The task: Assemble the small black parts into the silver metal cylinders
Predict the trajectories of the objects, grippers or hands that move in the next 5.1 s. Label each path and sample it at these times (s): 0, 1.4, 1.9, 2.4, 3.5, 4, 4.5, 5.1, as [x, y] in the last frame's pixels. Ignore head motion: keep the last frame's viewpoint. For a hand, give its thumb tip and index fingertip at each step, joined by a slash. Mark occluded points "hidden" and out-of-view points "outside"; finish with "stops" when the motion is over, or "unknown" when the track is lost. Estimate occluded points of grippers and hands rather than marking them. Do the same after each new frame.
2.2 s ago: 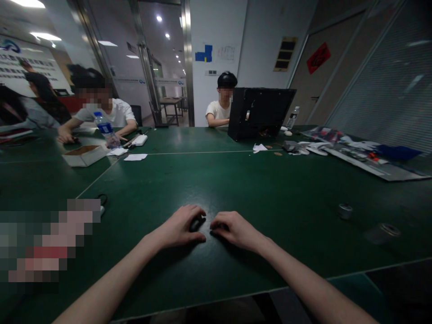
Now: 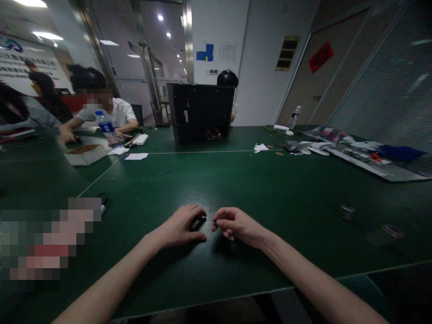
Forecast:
small silver metal cylinder: [346, 212] [346, 212] [346, 212] [346, 212] [228, 218] [215, 226] [211, 224] [209, 221]
left hand: [208, 239]/[207, 220] [208, 237]/[208, 220] [208, 238]/[207, 221] [208, 237]/[208, 221] [208, 238]/[208, 218] [208, 235]/[208, 220] [209, 231]/[209, 226] [207, 221]/[209, 223]

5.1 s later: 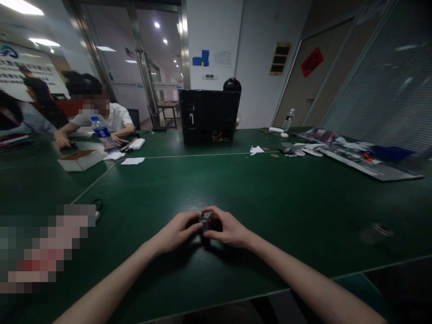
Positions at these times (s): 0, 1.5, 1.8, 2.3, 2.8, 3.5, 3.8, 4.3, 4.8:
left hand: [203, 225]/[205, 226] [203, 227]/[204, 224] [203, 223]/[202, 226] [203, 219]/[198, 233] [203, 219]/[200, 232] [202, 226]/[205, 223] [202, 226]/[206, 223] stops

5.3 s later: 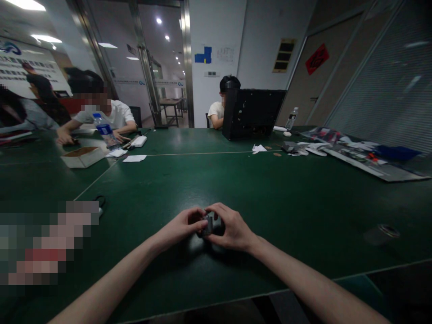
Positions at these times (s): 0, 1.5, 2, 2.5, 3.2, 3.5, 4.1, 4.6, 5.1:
left hand: [209, 224]/[209, 220] [205, 224]/[208, 209] [206, 224]/[207, 209] [205, 215]/[209, 210] [207, 225]/[205, 205] [206, 228]/[206, 206] [203, 231]/[207, 209] stops
right hand: [208, 237]/[205, 213] [208, 237]/[204, 212] [208, 238]/[202, 209] [206, 233]/[203, 214] [212, 235]/[202, 214] [214, 234]/[203, 218] [213, 232]/[205, 213] [207, 228]/[203, 217] [212, 215]/[210, 213]

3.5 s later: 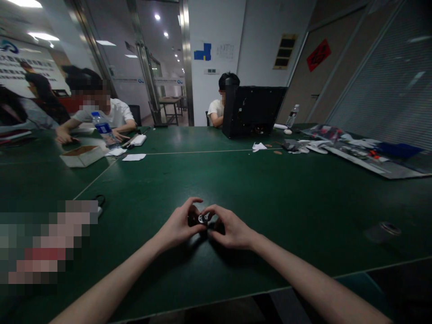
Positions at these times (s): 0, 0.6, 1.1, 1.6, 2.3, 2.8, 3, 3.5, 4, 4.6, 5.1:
small silver metal cylinder: [203, 221] [202, 221] [201, 221] [202, 223] [201, 223] [203, 223] [203, 223] [204, 224] [303, 194] [351, 213] [348, 213]
small black part: [202, 218] [201, 219] [201, 220] [211, 209] [217, 223] stops
left hand: [205, 227]/[205, 204] [203, 229]/[206, 208] [202, 229]/[207, 209] [203, 230]/[207, 207] [203, 230]/[206, 207] [205, 232]/[208, 209] [206, 233]/[208, 209] [202, 243]/[203, 205] stops
right hand: [213, 233]/[202, 216] [212, 230]/[205, 211] [206, 227]/[202, 216] [212, 214]/[209, 212] [217, 228]/[213, 221] [219, 224]/[215, 222] [221, 226]/[215, 218] [207, 234]/[200, 217] [299, 200]/[301, 192] [348, 213]/[352, 210] unknown

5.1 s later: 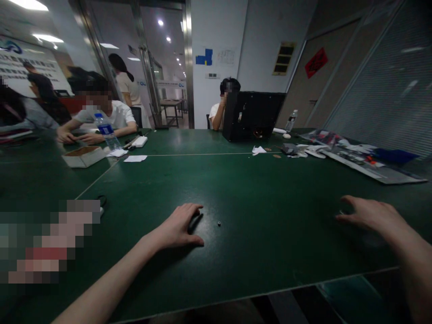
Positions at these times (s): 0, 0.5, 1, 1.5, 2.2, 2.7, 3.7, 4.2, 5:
small black part: [219, 224] [216, 222] [214, 220] [211, 224] [211, 224] [209, 225] [251, 210] [347, 206] [348, 208]

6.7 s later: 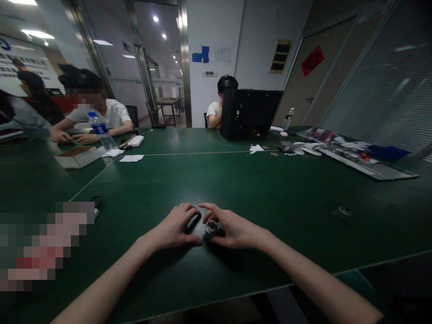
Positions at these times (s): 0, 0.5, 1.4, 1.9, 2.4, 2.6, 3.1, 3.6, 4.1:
large silver metal cylinder: [211, 230] [209, 231] [206, 226] [206, 224] [208, 221] [206, 221] [207, 222] [206, 222] [206, 225]
small black part: [211, 226] [210, 225] [206, 213] [203, 212] [196, 219] [194, 222] [193, 223] [195, 221] [203, 222]
left hand: [201, 244]/[204, 216] [202, 242]/[203, 216] [204, 226]/[206, 228] [203, 226]/[206, 227] [203, 230]/[206, 224] [204, 231]/[204, 225] [204, 233]/[204, 225] [203, 231]/[202, 222] [206, 233]/[203, 224]
right hand: [214, 242]/[199, 206] [212, 247]/[203, 219] [204, 243]/[206, 226] [204, 237]/[206, 225] [211, 229]/[203, 214] [212, 228]/[206, 214] [213, 228]/[206, 217] [210, 232]/[206, 220] [204, 241]/[205, 224]

